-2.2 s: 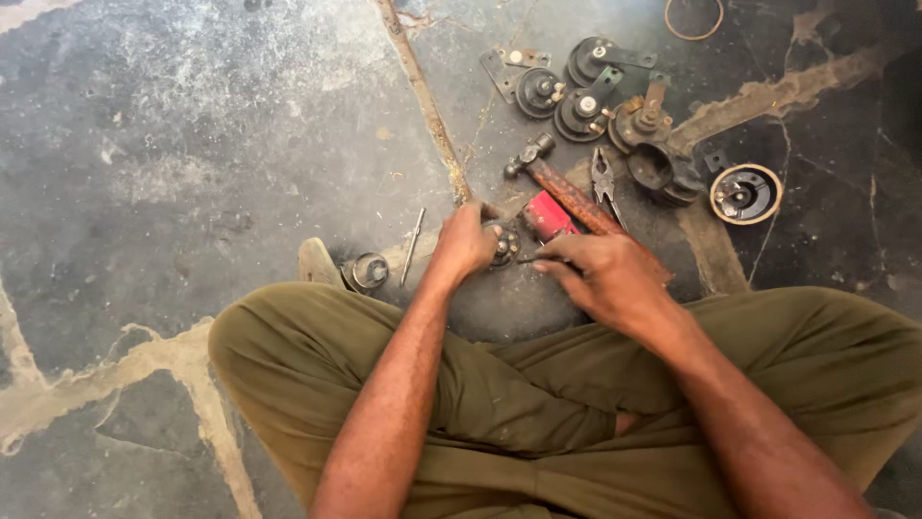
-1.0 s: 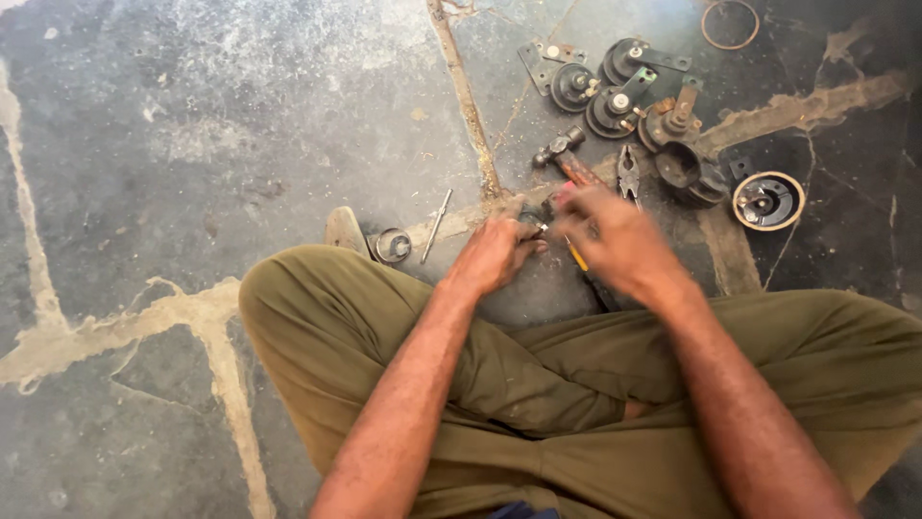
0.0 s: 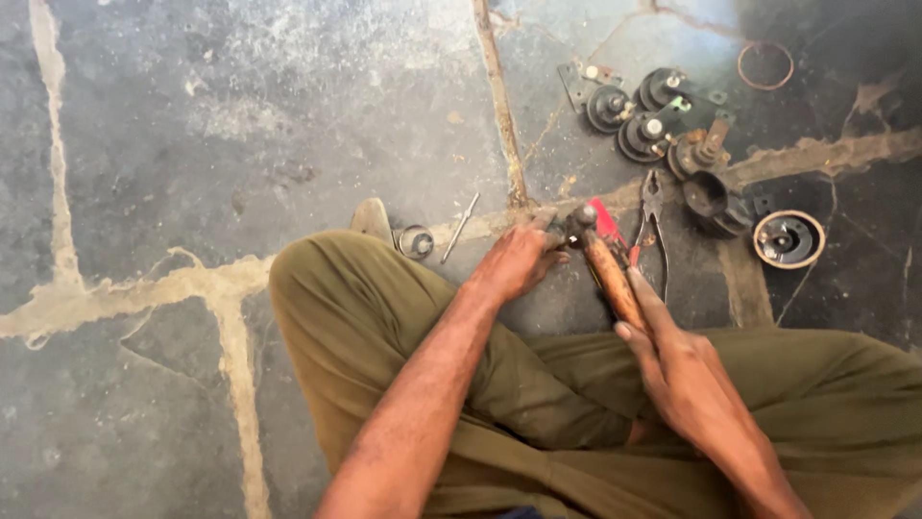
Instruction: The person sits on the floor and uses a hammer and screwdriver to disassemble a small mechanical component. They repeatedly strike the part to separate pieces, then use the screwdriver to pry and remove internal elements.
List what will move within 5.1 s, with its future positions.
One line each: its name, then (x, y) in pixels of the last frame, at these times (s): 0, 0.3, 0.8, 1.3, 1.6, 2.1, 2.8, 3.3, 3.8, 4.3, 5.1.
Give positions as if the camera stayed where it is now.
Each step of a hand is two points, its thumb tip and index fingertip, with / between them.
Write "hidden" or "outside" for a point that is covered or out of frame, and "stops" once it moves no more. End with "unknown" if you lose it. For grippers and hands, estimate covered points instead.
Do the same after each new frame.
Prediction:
small round metal horn body: (552, 238) (556, 241) (551, 236) (553, 234) (556, 239) (557, 240) (547, 239) (555, 228) (517, 214) (545, 225) (557, 248)
ball-peen hammer with wooden handle: (615, 284) (640, 281) (614, 283) (653, 259) (619, 263) (666, 171) (631, 220) stops
thin steel chisel: hidden hidden hidden hidden hidden hidden hidden hidden (584, 250) (595, 253) (615, 259)
left hand: (567, 260)/(564, 245) (568, 259)/(564, 245) (567, 256)/(561, 244) (567, 253)/(561, 244) (568, 254)/(563, 247) (573, 256)/(568, 245) (546, 250)/(556, 215) (561, 218)/(546, 217) (498, 188)/(527, 190) (559, 209)/(540, 221) (561, 245)/(557, 224)
right hand: (627, 326)/(646, 262) (635, 334)/(665, 262) (626, 326)/(649, 255) (658, 328)/(696, 258) (633, 316)/(651, 250) (663, 223)/(688, 163) (598, 270)/(592, 265) (591, 286)/(589, 275) (601, 273)/(605, 269) (639, 265)/(646, 239) (605, 262)/(602, 256)

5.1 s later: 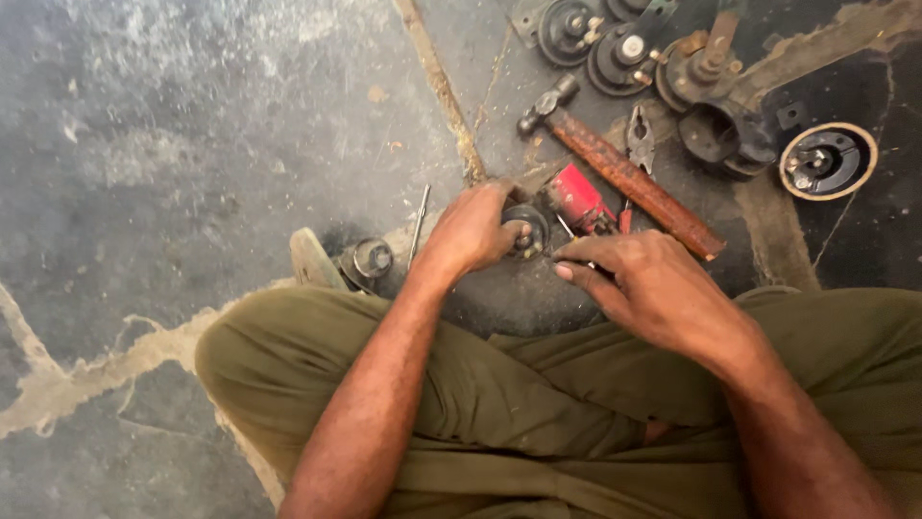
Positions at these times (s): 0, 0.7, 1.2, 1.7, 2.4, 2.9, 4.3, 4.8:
small round metal horn body: (523, 231) (525, 230) (527, 247) (527, 252) (528, 239) (518, 239) (510, 251) (515, 253)
ball-peen hammer with wooden handle: (617, 170) (617, 170) (617, 170) (615, 167) (692, 290) (726, 285) (624, 333) (587, 315)
left hand: (526, 229)/(520, 198) (521, 230)/(515, 204) (543, 269)/(539, 254) (544, 275)/(536, 264) (545, 265)/(531, 256) (535, 265)/(528, 255) (511, 268)/(501, 263) (510, 262)/(507, 257)
right hand: (563, 272)/(564, 258) (540, 281)/(550, 269) (544, 268)/(551, 251) (614, 206)/(634, 156) (659, 389)/(712, 297) (693, 393)/(772, 300) (621, 428)/(653, 351) (599, 390)/(620, 310)

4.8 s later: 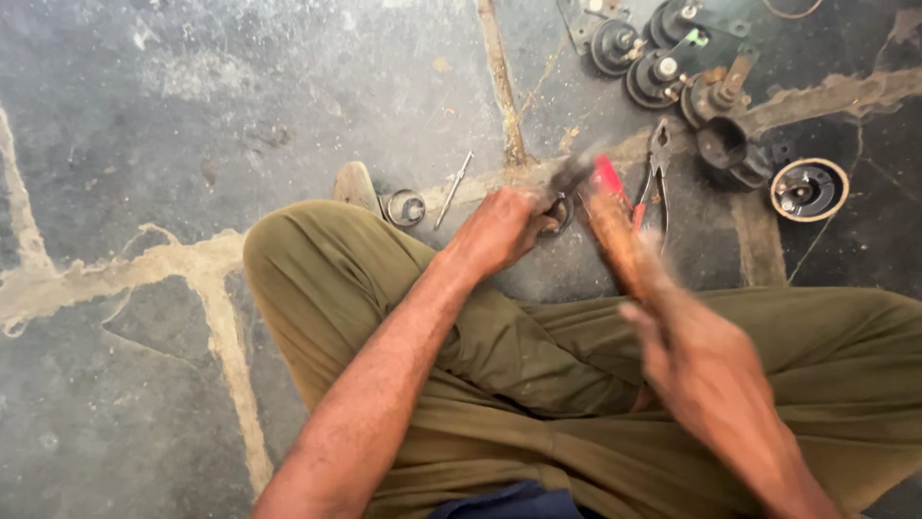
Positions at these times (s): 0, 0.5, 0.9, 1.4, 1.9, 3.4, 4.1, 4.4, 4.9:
small round metal horn body: (553, 211) (551, 212) (550, 214) (546, 212) (539, 215) (495, 160) (533, 170) (527, 163) (541, 204)
ball-peen hammer with wooden handle: (622, 252) (625, 236) (636, 234) (638, 138) (632, 158) stops
thin steel chisel: hidden hidden hidden hidden hidden (601, 192) (758, 179) (653, 226) (651, 125)
left hand: (547, 219)/(545, 214) (546, 222)/(542, 211) (541, 220)/(543, 215) (550, 232)/(547, 218) (545, 229)/(555, 197) (473, 119)/(498, 134) (494, 126)/(571, 170) (480, 127)/(551, 155) (560, 226)/(549, 176)
right hand: (636, 302)/(670, 221) (647, 300)/(672, 212) (648, 295)/(677, 212) (647, 188)/(662, 120) (557, 207)/(561, 172) (627, 199)/(628, 193) (703, 208)/(703, 183) (644, 227)/(637, 217) (681, 162)/(684, 143)

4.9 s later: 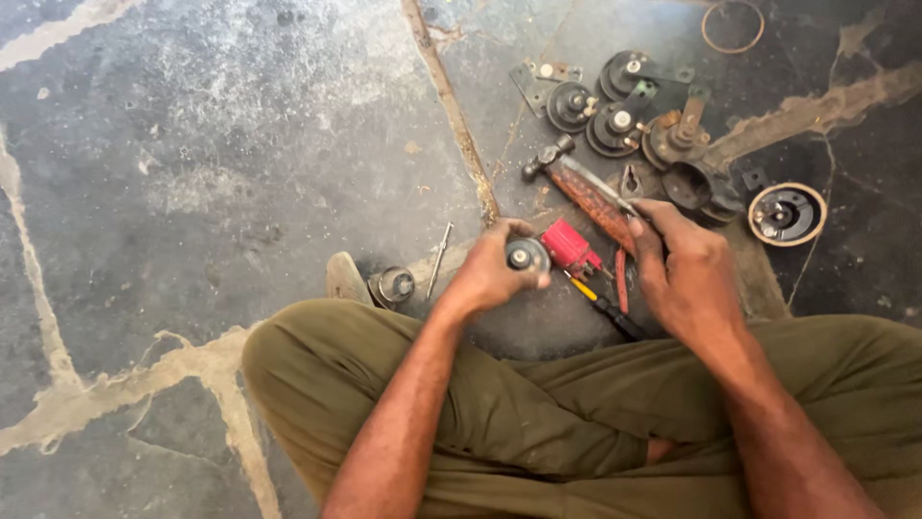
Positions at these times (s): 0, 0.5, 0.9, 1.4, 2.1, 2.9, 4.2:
small round metal horn body: (524, 259) (510, 265) (520, 264) (519, 269) (525, 268) (488, 226) (501, 211)
yellow and black screwdriver: (596, 300) (596, 300) (596, 300) (596, 300) (596, 300) (596, 300) (582, 279)
thin steel chisel: (602, 187) (590, 263) (584, 263) (557, 275) (606, 249) (549, 292) (548, 292)
left hand: (546, 280)/(530, 231) (494, 273)/(505, 237) (517, 270)/(504, 234) (517, 281)/(501, 247) (524, 284)/(518, 228) (463, 209)/(509, 217) (524, 230)/(491, 181)
right hand: (637, 220)/(638, 200) (591, 273)/(592, 254) (570, 271)/(572, 255) (546, 284)/(550, 268) (592, 255)/(596, 240) (555, 330)/(547, 315) (590, 302)/(602, 278)

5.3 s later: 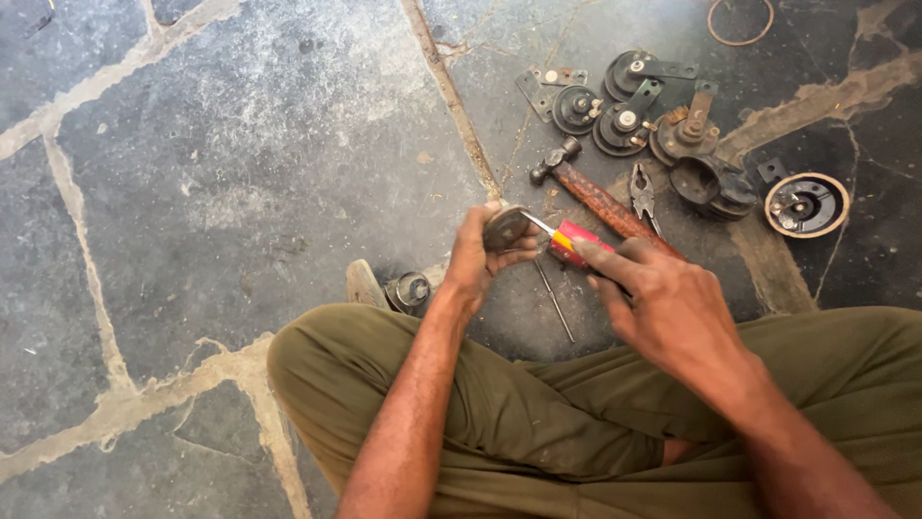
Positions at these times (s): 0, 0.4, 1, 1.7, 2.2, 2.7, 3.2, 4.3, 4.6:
small round metal horn body: (506, 229) (521, 237) (493, 226) (489, 229) (492, 227) (490, 227) (482, 222) (498, 227) (504, 230)
yellow and black screwdriver: (573, 251) (600, 261) (521, 246) (527, 276) (538, 270) (529, 260) (549, 268) (556, 274) (573, 275)
left hand: (490, 205)/(526, 215) (504, 215)/(534, 229) (462, 211)/(511, 209) (459, 216)/(505, 209) (463, 204)/(510, 207) (468, 207)/(508, 213) (446, 196)/(492, 199) (473, 198)/(504, 202) (484, 203)/(509, 205)
right hand: (600, 284)/(582, 244) (601, 279)/(596, 247) (530, 291)/(526, 240) (521, 299)/(522, 238) (531, 274)/(526, 233) (537, 290)/(533, 240) (546, 279)/(538, 245) (564, 272)/(543, 281) (587, 268)/(560, 281)

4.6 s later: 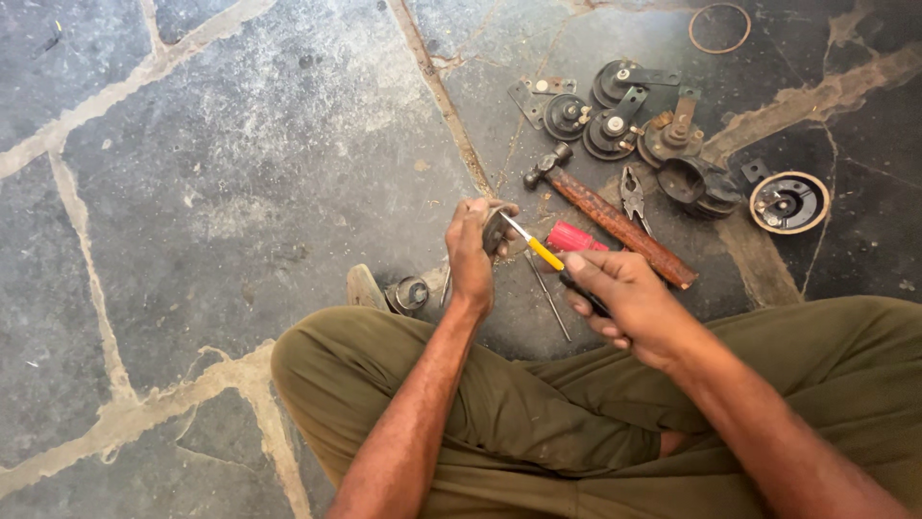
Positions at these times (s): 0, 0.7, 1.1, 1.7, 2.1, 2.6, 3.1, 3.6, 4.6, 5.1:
small round metal horn body: (494, 229) (496, 228) (492, 225) (486, 231) (485, 227) (501, 238) (486, 238) (495, 242) (504, 242) (493, 251)
yellow and black screwdriver: (560, 268) (538, 263) (541, 260) (529, 259) (535, 258) (561, 272) (536, 273) (536, 279) (545, 272) (533, 281)
left hand: (475, 204)/(499, 205) (470, 200)/(510, 210) (463, 205)/(509, 209) (463, 217)/(494, 208) (453, 212)/(493, 207) (479, 207)/(502, 214) (460, 215)/(499, 213) (469, 221)/(508, 219) (480, 220)/(516, 214) (471, 230)/(501, 229)
right hand: (574, 262)/(549, 276) (543, 263)/(523, 264) (534, 274)/(533, 247) (529, 281)/(534, 236) (530, 271)/(534, 237) (573, 274)/(543, 274) (523, 287)/(524, 250) (525, 285)/(514, 275) (548, 283)/(525, 278) (530, 297)/(540, 275)

